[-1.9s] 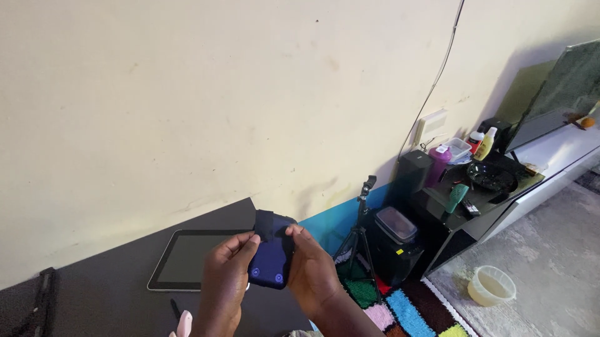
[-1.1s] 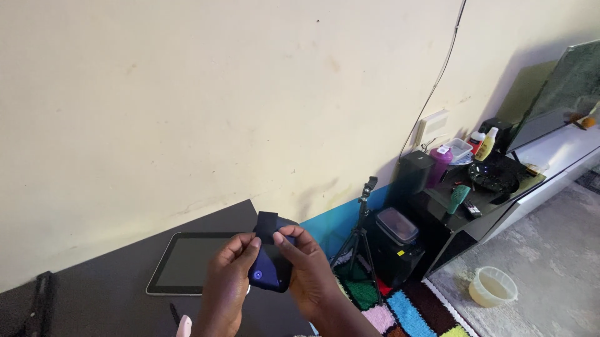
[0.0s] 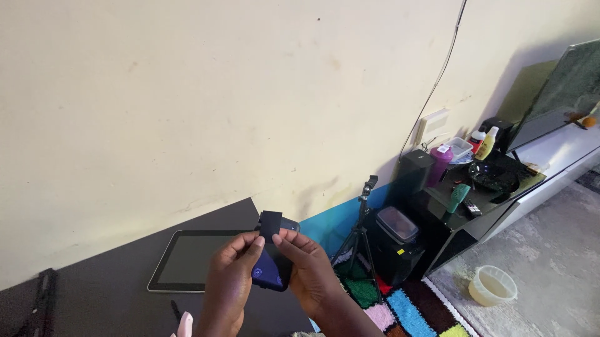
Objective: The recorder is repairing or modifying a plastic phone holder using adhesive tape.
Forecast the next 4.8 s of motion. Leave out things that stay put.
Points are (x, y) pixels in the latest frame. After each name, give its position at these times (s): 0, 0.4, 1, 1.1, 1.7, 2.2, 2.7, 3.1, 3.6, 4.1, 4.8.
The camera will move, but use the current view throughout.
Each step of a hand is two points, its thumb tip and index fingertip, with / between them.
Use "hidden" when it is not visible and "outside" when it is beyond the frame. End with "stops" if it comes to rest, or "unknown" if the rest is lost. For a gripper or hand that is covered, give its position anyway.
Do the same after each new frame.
black adhesive tape strip: (270, 226) (269, 225) (265, 222) (265, 222) (257, 224) (268, 223) (272, 225) (267, 223) (275, 226) (281, 234) (269, 230)
left hand: (259, 240)/(267, 240) (257, 240)/(266, 241) (254, 237)/(262, 235) (254, 237)/(261, 235) (246, 237)/(259, 238) (259, 240)/(267, 238) (262, 241)/(268, 239) (255, 238)/(262, 236) (263, 242)/(268, 240) (270, 244)/(273, 241) (261, 239)/(268, 240)
right hand: (280, 238)/(276, 235) (281, 239)/(277, 234) (292, 232)/(281, 229) (292, 232)/(282, 230) (292, 236)/(299, 236) (287, 241)/(286, 230) (286, 240)/(284, 233) (292, 243)/(299, 213) (294, 241)/(284, 227) (298, 232)/(287, 237) (303, 233)/(291, 224)

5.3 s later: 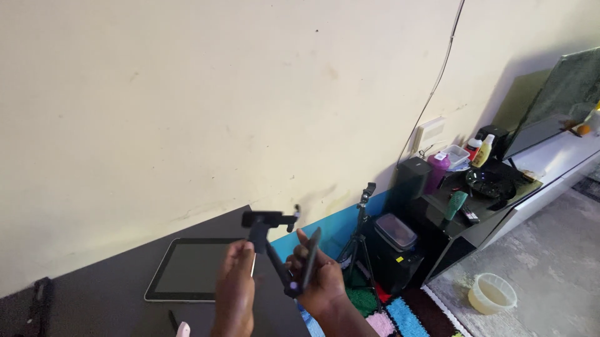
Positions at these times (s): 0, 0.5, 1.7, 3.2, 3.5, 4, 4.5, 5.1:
black folding phone holder: (286, 255) (287, 246) (279, 240) (296, 226) (286, 217) (293, 236) (292, 241) (287, 241)
black adhesive tape strip: (258, 235) hidden (244, 212) (274, 214) (272, 213) (261, 214) stops
left hand: (244, 246)/(251, 248) (275, 240)/(283, 242) (233, 226)/(244, 229) (265, 219)/(271, 222) (261, 222)/(259, 222) (252, 221)/(256, 224) (250, 220)/(258, 219) (252, 221)/(251, 223)
right hand: (311, 242)/(298, 231) (318, 237)/(282, 241) (300, 256)/(309, 223) (329, 239)/(310, 245) (295, 221)/(282, 225) (305, 227)/(289, 221) (303, 232)/(285, 226) (299, 232)/(281, 239)

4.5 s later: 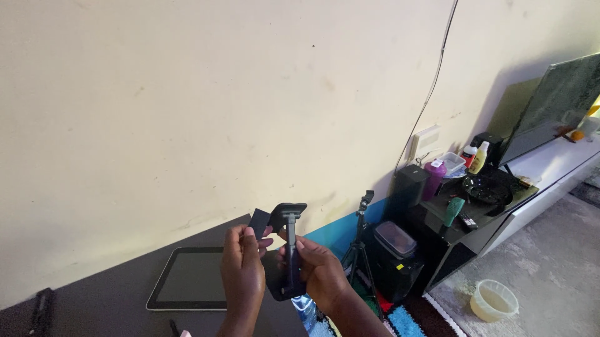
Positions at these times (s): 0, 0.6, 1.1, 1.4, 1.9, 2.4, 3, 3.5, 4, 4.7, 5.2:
black folding phone holder: (289, 250) (284, 250) (287, 251) (289, 254) (279, 272) (280, 279) (275, 277) (275, 280) (270, 271) (280, 257) (278, 268)
black adhesive tape strip: (259, 223) (257, 225) (247, 231) (252, 245) (253, 237) (262, 232) (265, 227) (258, 223) (255, 230) (246, 224) (268, 232)
left hand: (247, 230)/(256, 229) (250, 231)/(249, 233) (241, 238)/(243, 241) (244, 252)/(258, 253) (246, 249)/(251, 248) (260, 245)/(260, 246) (261, 239)/(265, 238) (258, 235)/(262, 238) (253, 242)/(250, 243) (239, 234)/(245, 234) (259, 244)/(262, 243)
right hand: (300, 241)/(282, 235) (296, 241)/(278, 249) (301, 245)/(283, 242) (305, 238)/(289, 235) (303, 257)/(288, 254) (295, 259)/(282, 266) (292, 247)/(279, 253) (285, 240)/(277, 232) (285, 237)/(278, 227) (289, 246)/(286, 235) (288, 245)/(278, 247)

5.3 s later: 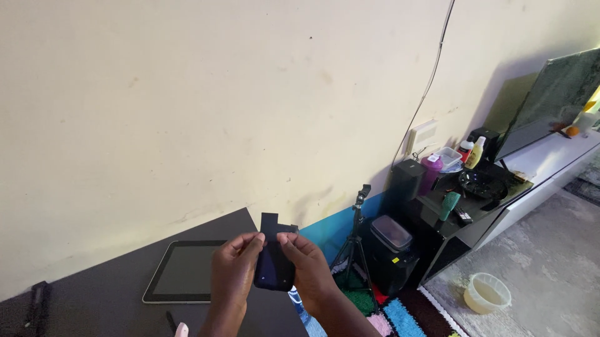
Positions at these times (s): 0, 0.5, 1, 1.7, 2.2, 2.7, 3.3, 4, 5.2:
black folding phone holder: (276, 260) (276, 262) (277, 258) (278, 260) (276, 263) (275, 264) (276, 264) (276, 262) (285, 270)
black adhesive tape strip: (269, 226) (273, 229) (267, 226) (267, 231) (265, 232) (265, 233) (264, 232) (264, 230) (249, 259)
left hand: (259, 237)/(264, 237) (264, 238)/(268, 241) (264, 236)/(268, 238) (264, 242)/(268, 245) (263, 243)/(268, 246) (260, 242)/(265, 244) (254, 242)/(263, 245) (257, 241)/(266, 242) (246, 271)/(247, 269)
right hand: (285, 237)/(275, 240) (285, 238)/(275, 243) (283, 239)/(274, 242) (281, 245)/(273, 247) (281, 244)/(273, 248) (278, 248)/(270, 248) (273, 249)/(270, 246) (278, 244)/(269, 247) (291, 251)/(286, 254)

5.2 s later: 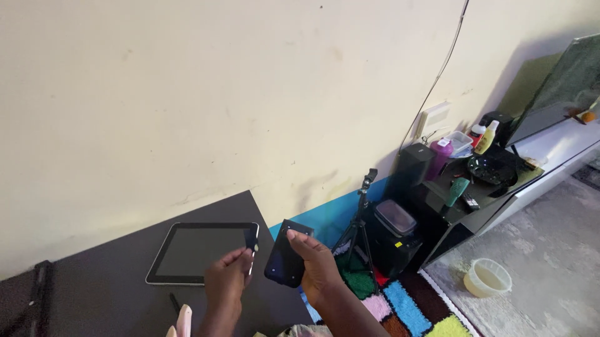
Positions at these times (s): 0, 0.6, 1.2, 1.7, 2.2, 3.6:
black folding phone holder: (288, 254) (288, 267) (289, 273) (292, 274) (291, 278) (297, 247)
left hand: (248, 253)/(249, 251) (265, 279)/(268, 284) (258, 249)/(259, 246) (277, 262)/(279, 258) (280, 261)/(278, 258) (296, 270)/(291, 266)
right hand: (294, 234)/(289, 238) (286, 251)/(281, 254) (292, 254)/(286, 257) (296, 255)/(287, 258) (295, 257)/(287, 260) (310, 247)/(302, 241)

